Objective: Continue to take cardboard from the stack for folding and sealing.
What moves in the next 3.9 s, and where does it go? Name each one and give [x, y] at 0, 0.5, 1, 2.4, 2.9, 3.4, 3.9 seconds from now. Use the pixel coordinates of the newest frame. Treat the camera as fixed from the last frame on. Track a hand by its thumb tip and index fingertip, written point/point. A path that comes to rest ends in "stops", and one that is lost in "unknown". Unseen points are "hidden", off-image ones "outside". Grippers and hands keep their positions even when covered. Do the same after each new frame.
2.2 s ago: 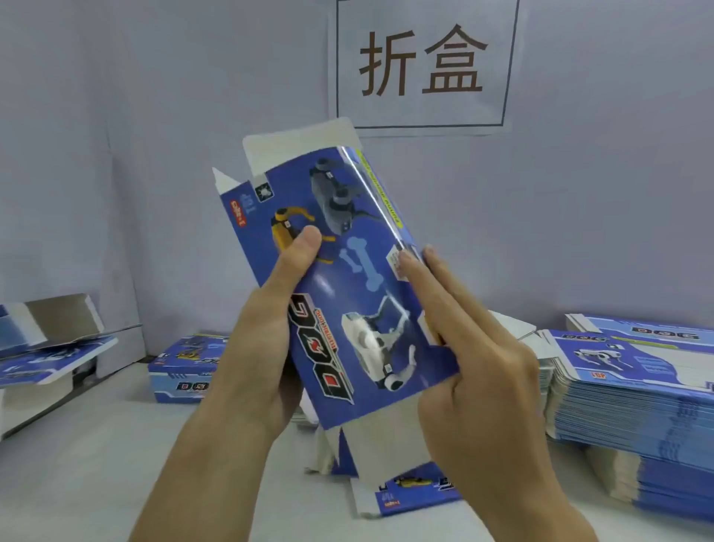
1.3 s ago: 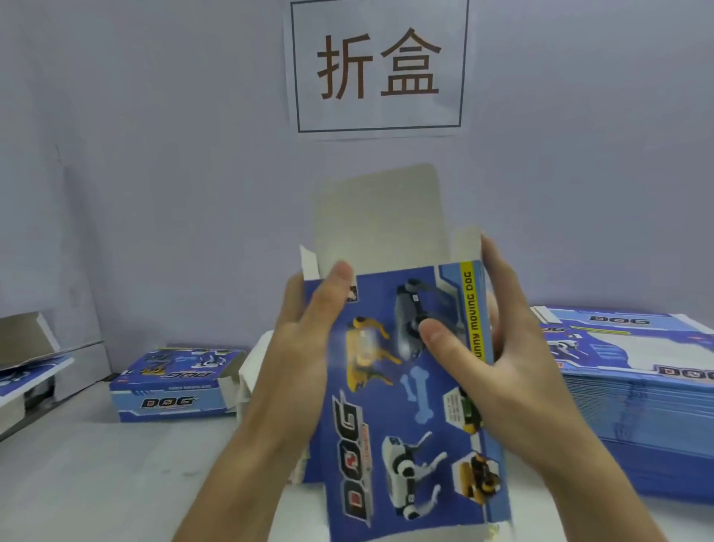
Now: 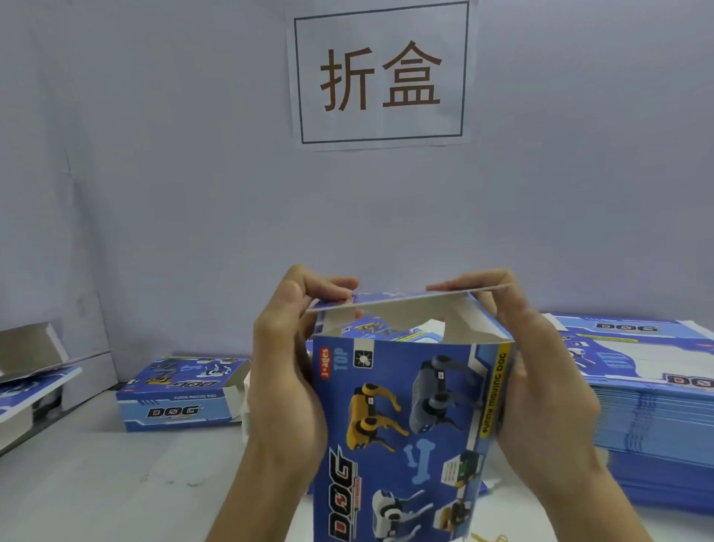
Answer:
blue robot dog carton: [402, 425] [400, 422] [398, 421] [414, 416] [404, 419] [408, 421] [390, 425]
left hand: [313, 293]/[350, 310] [362, 305]/[375, 282] [432, 383]/[417, 340] [350, 284]/[370, 264] [341, 317]/[372, 305] [354, 286]/[364, 319] [392, 332]/[373, 306]
right hand: [425, 302]/[402, 305] [454, 328]/[431, 285] [475, 352]/[445, 336] [447, 291]/[443, 287] [476, 303]/[440, 303] [455, 313]/[433, 314] [434, 309]/[418, 291]

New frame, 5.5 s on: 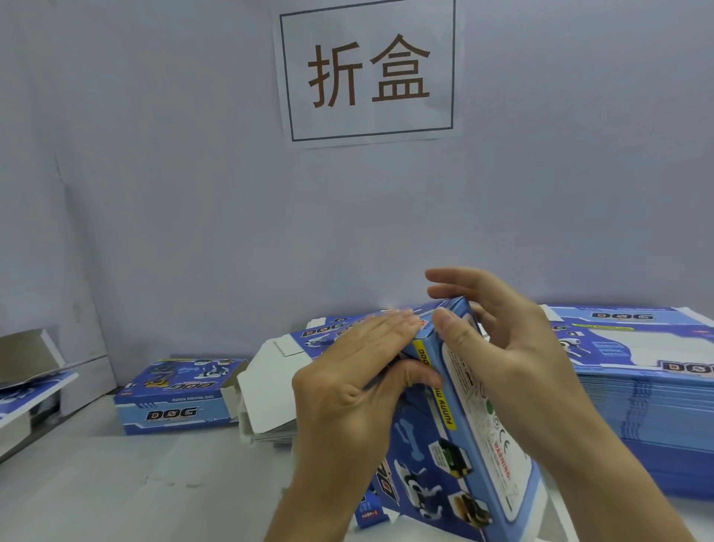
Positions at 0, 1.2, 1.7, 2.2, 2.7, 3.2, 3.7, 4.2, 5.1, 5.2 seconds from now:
blue robot dog carton: [452, 430] [332, 276] [374, 417] [405, 418] [392, 431] [397, 438] [393, 430] [395, 427] [404, 421] [407, 419]
left hand: [418, 349]/[429, 308] [276, 309]/[286, 324] [355, 287]/[307, 216] [339, 283]/[352, 329] [302, 284]/[328, 283] [345, 301]/[368, 324] [290, 302]/[330, 323] [384, 311]/[382, 318] [393, 330]/[388, 313] [391, 322]/[388, 312]
right hand: [431, 307]/[428, 274] [419, 353]/[483, 232] [390, 361]/[426, 250] [467, 294]/[428, 334] [460, 287]/[422, 303] [451, 323]/[454, 268] [486, 307]/[434, 326] [442, 332]/[423, 309] [441, 343]/[440, 304] [439, 341]/[444, 304]

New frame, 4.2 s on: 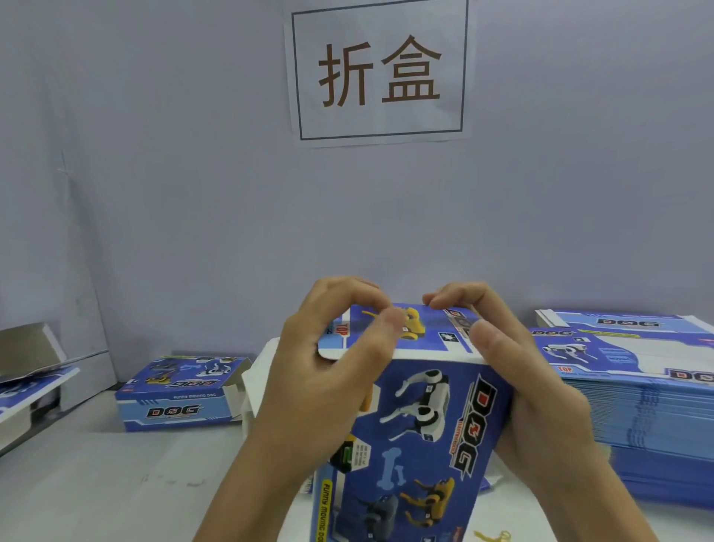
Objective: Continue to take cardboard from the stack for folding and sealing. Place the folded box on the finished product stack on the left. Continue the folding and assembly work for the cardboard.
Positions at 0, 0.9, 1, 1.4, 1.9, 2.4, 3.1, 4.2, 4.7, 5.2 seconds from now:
blue robot dog carton: [411, 430] [420, 424] [422, 422] [427, 411] [40, 184] hidden hidden hidden hidden hidden
blue robot dog carton: [395, 360] [395, 360] [395, 360] [395, 360] [395, 360] [380, 351] [401, 334] [248, 235] [414, 274] [419, 337]
flat blue carton blank: hidden hidden hidden hidden hidden hidden hidden [454, 351] [466, 350] [485, 348]
left hand: [402, 311]/[397, 319] [411, 331]/[404, 314] [408, 323]/[404, 313] [431, 366]/[379, 260] [235, 297]/[227, 307] [366, 386]/[355, 361] [404, 377]/[384, 344] [195, 272]/[212, 324] [441, 332]/[434, 283] [425, 365]/[405, 301]
right hand: [458, 335]/[437, 311] [457, 345]/[456, 307] [456, 344]/[460, 306] [501, 287]/[473, 300] [515, 311]/[479, 293] [427, 375]/[416, 367] [420, 365]/[399, 351] [480, 341]/[497, 358] unknown

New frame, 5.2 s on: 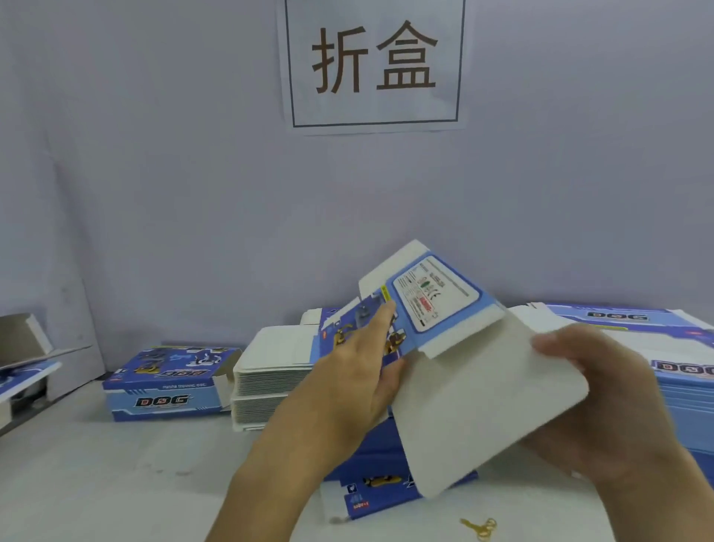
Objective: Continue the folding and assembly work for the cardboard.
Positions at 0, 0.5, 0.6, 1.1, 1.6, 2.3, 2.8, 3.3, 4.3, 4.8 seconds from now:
blue robot dog carton: [407, 324] [372, 327] [373, 311] [381, 270] [365, 268] [360, 322] [412, 391] [415, 395] [406, 429] [394, 419]
flat blue carton blank: [492, 335] [539, 328] stops
left hand: [414, 354]/[396, 290] [346, 350]/[358, 296] [351, 337]/[347, 283] [404, 329]/[337, 274] [301, 282]/[313, 281] [327, 262]/[349, 269] [407, 278]/[389, 291] [344, 281]/[310, 216] [342, 295]/[358, 266] [339, 303]/[366, 304]
right hand: [625, 346]/[524, 329] [418, 356]/[423, 332] [426, 363]/[426, 334] [432, 360]/[427, 313] [415, 361]/[416, 319] [505, 402]/[480, 284] [435, 313]/[446, 257] [437, 326]/[487, 227] [461, 296]/[437, 284] [456, 309]/[424, 310]

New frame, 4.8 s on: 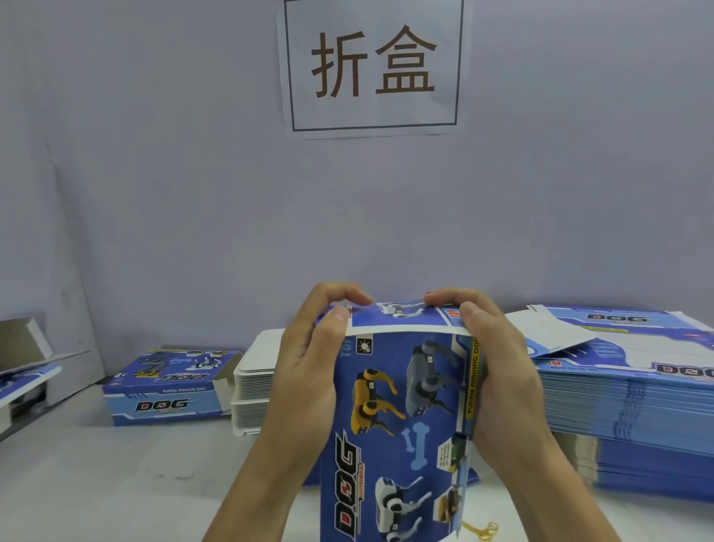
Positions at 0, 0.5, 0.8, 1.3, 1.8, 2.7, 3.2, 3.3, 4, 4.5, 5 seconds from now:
blue robot dog carton: [396, 425] [394, 421] [400, 419] [399, 422] [404, 418] [380, 418] [380, 424] [372, 386] [420, 287] [385, 426] [403, 424]
left hand: [340, 307]/[367, 309] [400, 331]/[370, 310] [383, 323]/[377, 308] [380, 308]/[374, 295] [362, 302]/[370, 298] [375, 316]/[374, 317] [373, 328]/[375, 315] [338, 286]/[329, 286] [323, 303]/[325, 304] [368, 320]/[338, 261] [339, 306]/[357, 338]
right hand: [456, 313]/[425, 314] [437, 324]/[422, 304] [447, 322]/[430, 300] [450, 325]/[432, 296] [452, 307]/[435, 297] [448, 317]/[416, 312] [426, 320]/[407, 305] [425, 307]/[434, 262] [458, 286]/[459, 280] [413, 359]/[407, 300] [458, 291]/[420, 323]

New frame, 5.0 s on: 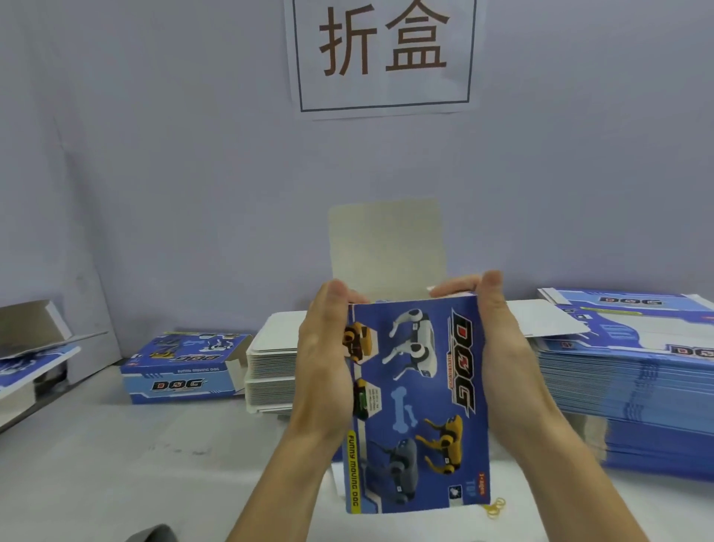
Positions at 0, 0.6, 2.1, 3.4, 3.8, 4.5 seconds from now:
blue robot dog carton: [415, 400] [403, 414] [396, 399] [402, 394] [397, 395] [42, 194]
left hand: [351, 284]/[368, 317] [329, 290]/[350, 284] [367, 284]/[367, 300] [361, 279]/[375, 293] [368, 287]/[373, 272] [294, 301]/[255, 282]
right hand: [471, 269]/[432, 302] [464, 295]/[432, 300] [442, 311]/[428, 296] [452, 303]/[436, 289] [452, 294]/[440, 290] [537, 289]/[504, 270]

